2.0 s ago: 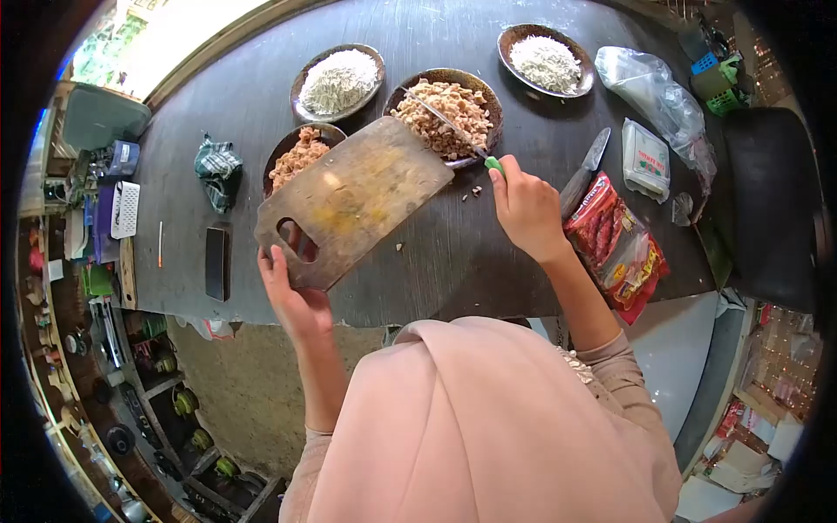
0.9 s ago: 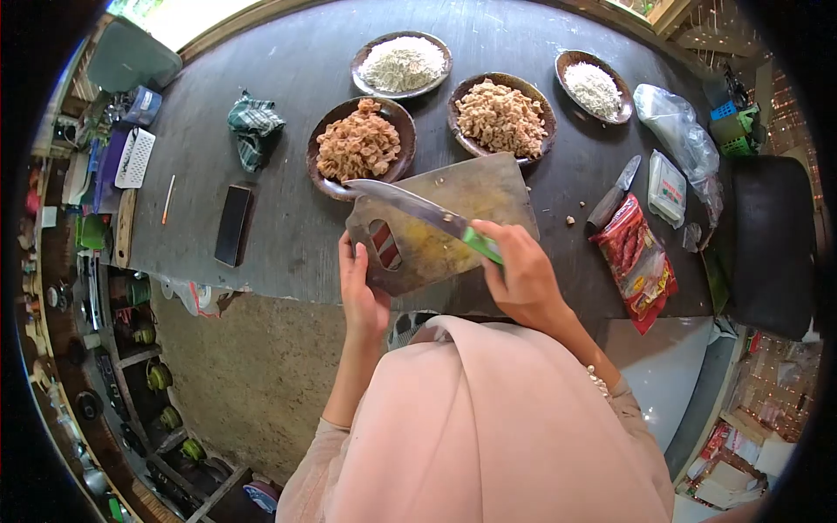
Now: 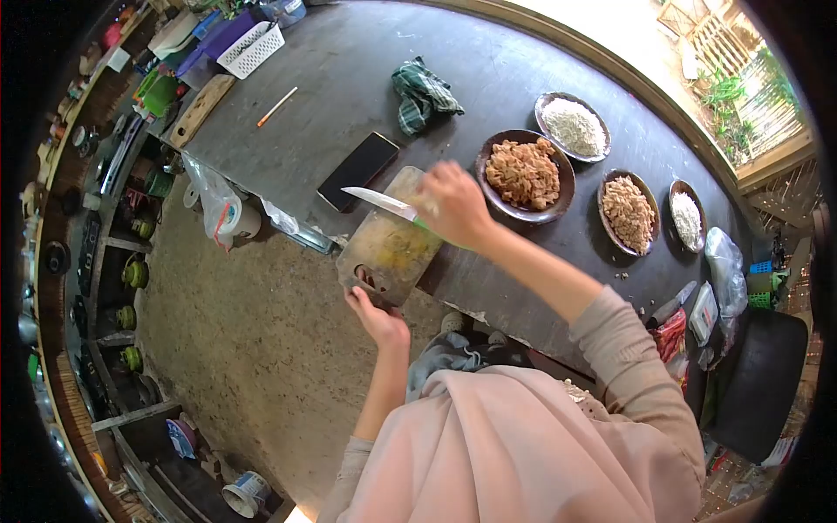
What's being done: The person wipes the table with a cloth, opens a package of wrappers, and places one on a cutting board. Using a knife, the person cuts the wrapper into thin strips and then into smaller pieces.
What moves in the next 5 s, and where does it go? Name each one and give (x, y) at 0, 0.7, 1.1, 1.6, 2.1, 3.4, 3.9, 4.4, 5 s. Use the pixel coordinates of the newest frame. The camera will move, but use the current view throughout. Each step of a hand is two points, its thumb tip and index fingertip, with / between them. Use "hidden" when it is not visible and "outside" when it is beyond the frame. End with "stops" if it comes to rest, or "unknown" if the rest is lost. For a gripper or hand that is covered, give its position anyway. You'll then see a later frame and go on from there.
wooden cutting board: (392, 241) (409, 220) stops
green-handled knife: (399, 208) (421, 200) stops
green plaid cloth: (424, 94) (425, 118) (597, 293) (659, 324) (649, 292) (536, 293) (585, 299) (592, 334) (608, 362)
dark-handled knife: (671, 305) (671, 305) (671, 305) (671, 305) (688, 290) (681, 287) stops
left hand: (351, 285)/(350, 276) (366, 243)/(351, 201) (585, 270)/(592, 273) (605, 273)/(608, 274) (574, 283)/(575, 249) (557, 320)/(540, 280) (536, 310)/(545, 282) (590, 344)/(592, 293) (487, 318)/(501, 274)
right hand: (413, 208)/(423, 189) (460, 133)/(452, 106) (583, 314)/(627, 277) (657, 329)/(680, 325) (650, 320)/(671, 295) (576, 301)/(558, 288) (612, 312)/(603, 287) (611, 352)/(620, 323) (613, 386)/(623, 358)

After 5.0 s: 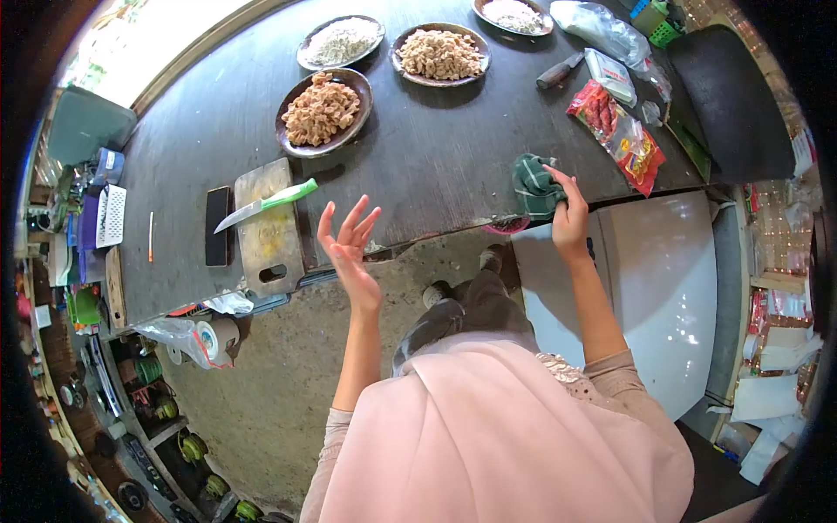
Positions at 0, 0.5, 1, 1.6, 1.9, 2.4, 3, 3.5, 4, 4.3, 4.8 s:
wooden cutting board: (268, 228) (268, 228) (268, 228) (270, 229) (248, 260) (453, 184) (465, 165) (484, 142) stops
green-handled knife: (265, 204) (265, 204) (265, 204) (268, 223) (331, 250) (503, 175) (518, 120) stops
green plaid cloth: (536, 186) (526, 215) (289, 166) (219, 168) stops
left hand: (328, 246)/(332, 202) (303, 276)/(310, 230) (296, 308)/(285, 280) (271, 286)/(282, 293) (251, 326)/(245, 323) (374, 186)/(373, 184) (408, 170)/(396, 159) (547, 119)/(547, 98) (628, 117)/(633, 116) (619, 124)/(623, 118) (610, 91)/(612, 87)
right hand: (561, 203)/(541, 170) (552, 239)/(532, 206) (279, 163)/(278, 155) (302, 233)/(294, 223) (377, 262)/(357, 247) (528, 213)/(525, 186) (553, 149)/(546, 128) (648, 138)/(657, 130) (639, 107)/(636, 102) (622, 92)/(621, 87) (618, 92)/(618, 88)

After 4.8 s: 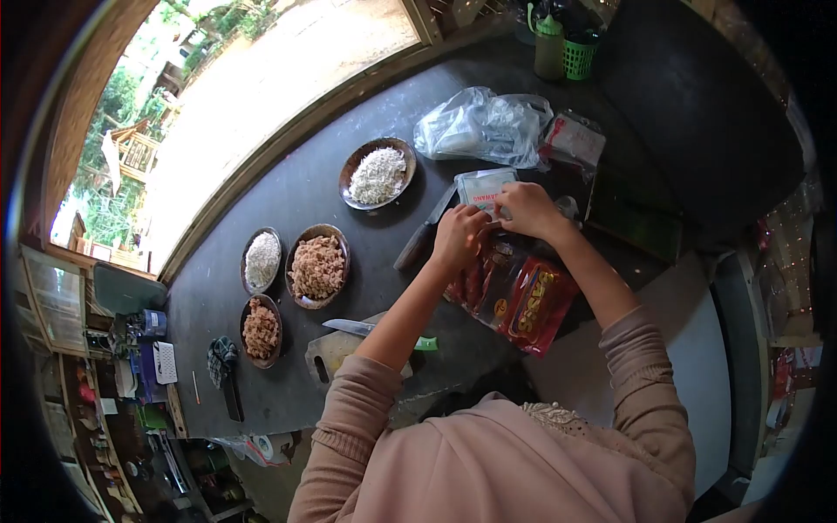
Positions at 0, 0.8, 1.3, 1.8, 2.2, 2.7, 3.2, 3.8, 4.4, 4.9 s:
green-handled knife: (366, 331) (366, 331) (366, 331) (366, 331) (363, 328) (342, 356) (352, 363) (362, 371) (350, 362) (357, 365)
white wrapper sheet: hidden hidden (487, 275) (355, 380) (337, 366) (340, 362) (328, 364) (354, 363) (345, 363) (345, 359)
left hand: (484, 231)/(485, 223) (483, 229)/(485, 221) (459, 255)/(456, 246) (334, 384)/(318, 364) (319, 389)/(307, 374) (341, 386)/(336, 371) (332, 369)/(308, 341) (353, 357)/(356, 339) (361, 390)/(342, 373) (349, 377)/(339, 364)
right hand: (501, 220)/(502, 213) (505, 215)/(508, 211) (510, 253)/(514, 244) (369, 371)/(362, 347) (391, 345)/(386, 331) (379, 386)/(348, 362) (379, 385)/(347, 361) (390, 399)/(359, 373) (381, 392)/(356, 366) (390, 393)/(359, 369)

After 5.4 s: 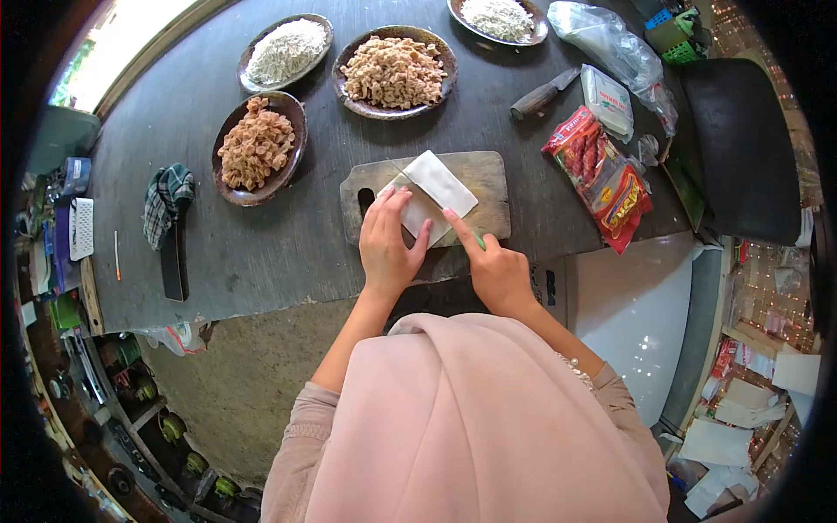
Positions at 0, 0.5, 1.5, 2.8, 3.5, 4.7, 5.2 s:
green-handled knife: (442, 208) (447, 218) (500, 204) (539, 200) (458, 210) (451, 195) (464, 214)
white wrapper sheet: (430, 197) (432, 199) (435, 186) (449, 173) (448, 196) stops
left hand: (425, 220)/(410, 193) (428, 218)/(401, 185) (416, 229)/(420, 214) (417, 160)/(413, 124) (415, 211)/(412, 188) (435, 222)/(438, 208) (421, 222)/(420, 175)
right hand: (478, 256)/(448, 213) (484, 264)/(457, 224) (524, 261)/(523, 216) (546, 260)/(559, 219) (490, 266)/(483, 225) (476, 256)/(466, 209) (483, 267)/(484, 223)

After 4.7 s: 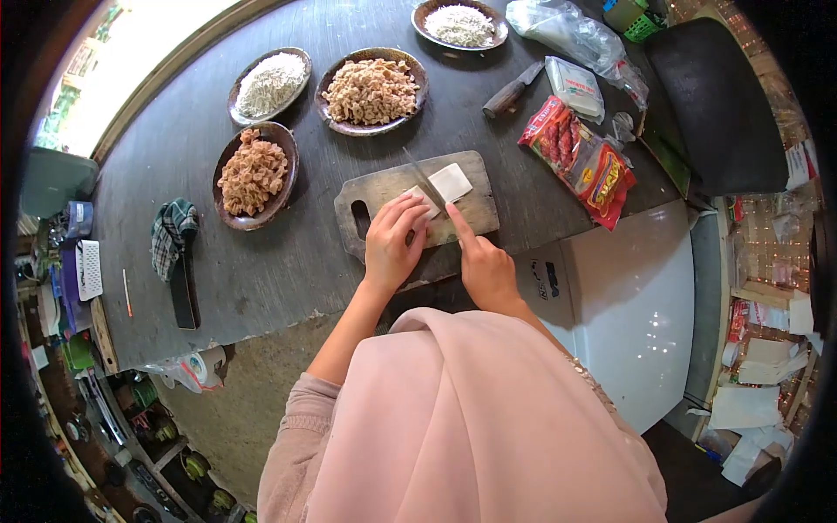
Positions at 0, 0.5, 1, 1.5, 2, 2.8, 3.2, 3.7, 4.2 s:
green-handled knife: (437, 196) (451, 212) (445, 207) (434, 213) (428, 211) (421, 202) (421, 215) (426, 221) (438, 209)
left hand: (425, 223)/(425, 209) (412, 225)/(404, 180) (417, 228)/(410, 196) (412, 229)/(411, 215) (411, 226)/(415, 217) (412, 223)/(410, 215) (409, 224)/(401, 212) (411, 221)/(399, 209) (416, 224)/(403, 200)
right hand: (469, 251)/(452, 206) (477, 259)/(470, 216) (465, 266)/(461, 220) (465, 273)/(449, 226) (456, 263)/(435, 219) (451, 258)/(435, 215) (448, 268)/(429, 226) (457, 277)/(434, 232) (465, 265)/(450, 220)

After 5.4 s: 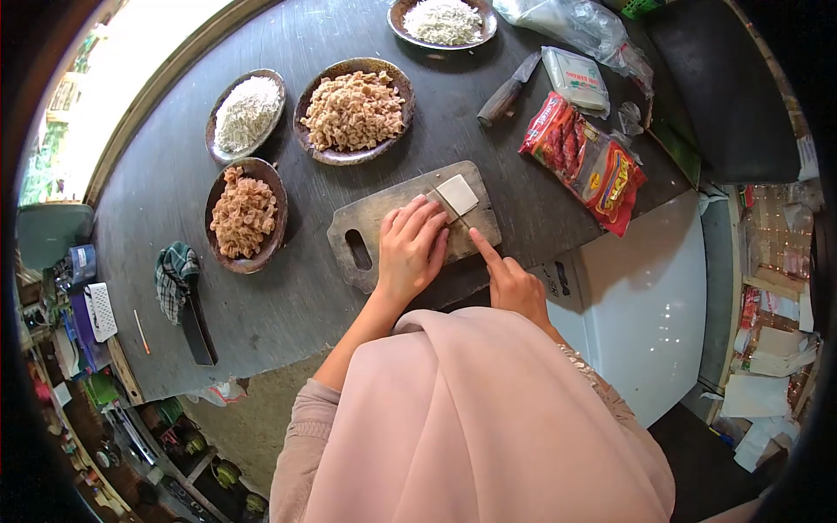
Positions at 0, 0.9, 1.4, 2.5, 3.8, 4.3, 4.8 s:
green-handled knife: (462, 221) (469, 229) (494, 212) (469, 207) (487, 221) (464, 249) (459, 262)
white wrapper sheet: (451, 197) (454, 195) (457, 197) (453, 196) (432, 219) stops
left hand: (441, 233)/(444, 215) (443, 232)/(443, 219) (453, 226)/(450, 202) (454, 231)/(457, 211) (394, 238)/(380, 212) (410, 262)/(401, 232) (410, 278)/(407, 263)
right hand: (496, 277)/(476, 230) (500, 287)/(482, 245) (516, 258)/(507, 216) (510, 274)/(487, 223) (508, 280)/(505, 240) (488, 299)/(483, 259) (481, 319)/(478, 285)

